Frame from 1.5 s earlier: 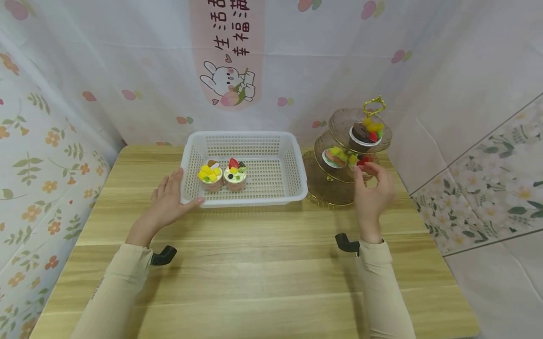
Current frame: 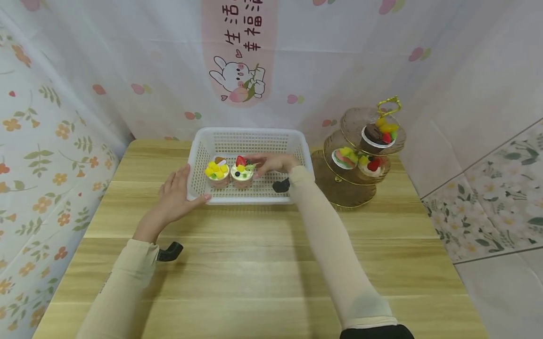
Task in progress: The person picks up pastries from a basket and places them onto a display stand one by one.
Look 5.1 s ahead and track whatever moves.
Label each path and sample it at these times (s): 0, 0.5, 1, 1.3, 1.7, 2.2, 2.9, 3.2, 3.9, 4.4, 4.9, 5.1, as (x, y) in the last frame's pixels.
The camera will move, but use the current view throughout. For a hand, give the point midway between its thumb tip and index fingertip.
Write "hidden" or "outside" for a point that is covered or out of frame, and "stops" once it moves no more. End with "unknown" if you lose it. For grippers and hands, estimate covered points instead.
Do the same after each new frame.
cream cupcake with strawberry, blueberry and kiwi: (243, 173) (242, 172) (241, 171) (241, 173) (242, 172) (248, 158) (268, 136) (297, 144) (339, 189) (341, 199) stops
right hand: (250, 168) (245, 169) (245, 169) (246, 170) (246, 170) (251, 153) (275, 135) (307, 145) (348, 193) (349, 203) (348, 200) (347, 198)

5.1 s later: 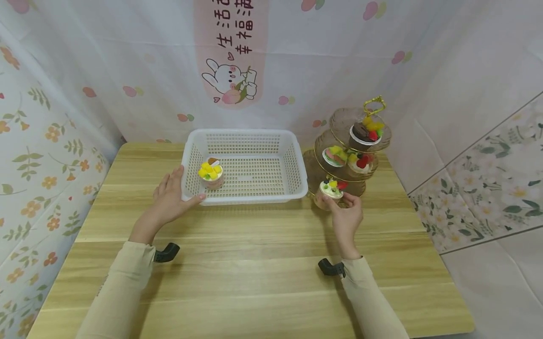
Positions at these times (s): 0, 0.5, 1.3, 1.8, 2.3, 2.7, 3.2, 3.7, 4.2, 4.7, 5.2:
cream cupcake with strawberry, blueberry and kiwi: (330, 193) (332, 190) (332, 187) (332, 186) (332, 186) (332, 185) (331, 185) stops
right hand: (338, 194) (339, 192) (340, 188) (340, 186) (339, 189) (338, 194) (335, 196) (333, 194) (292, 167) (235, 126) (222, 156)

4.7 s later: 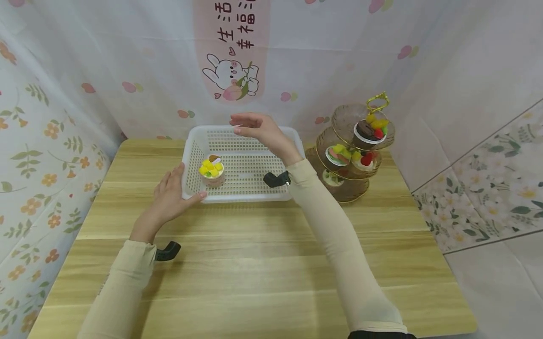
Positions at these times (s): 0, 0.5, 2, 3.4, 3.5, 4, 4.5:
cream cupcake with yellow mango cubes: (212, 171) (212, 171) (214, 167) (298, 159) (313, 167) (352, 197) (360, 197)
right hand: (237, 124) (223, 153) (218, 163) (308, 162) (323, 171) (363, 203) (371, 201)

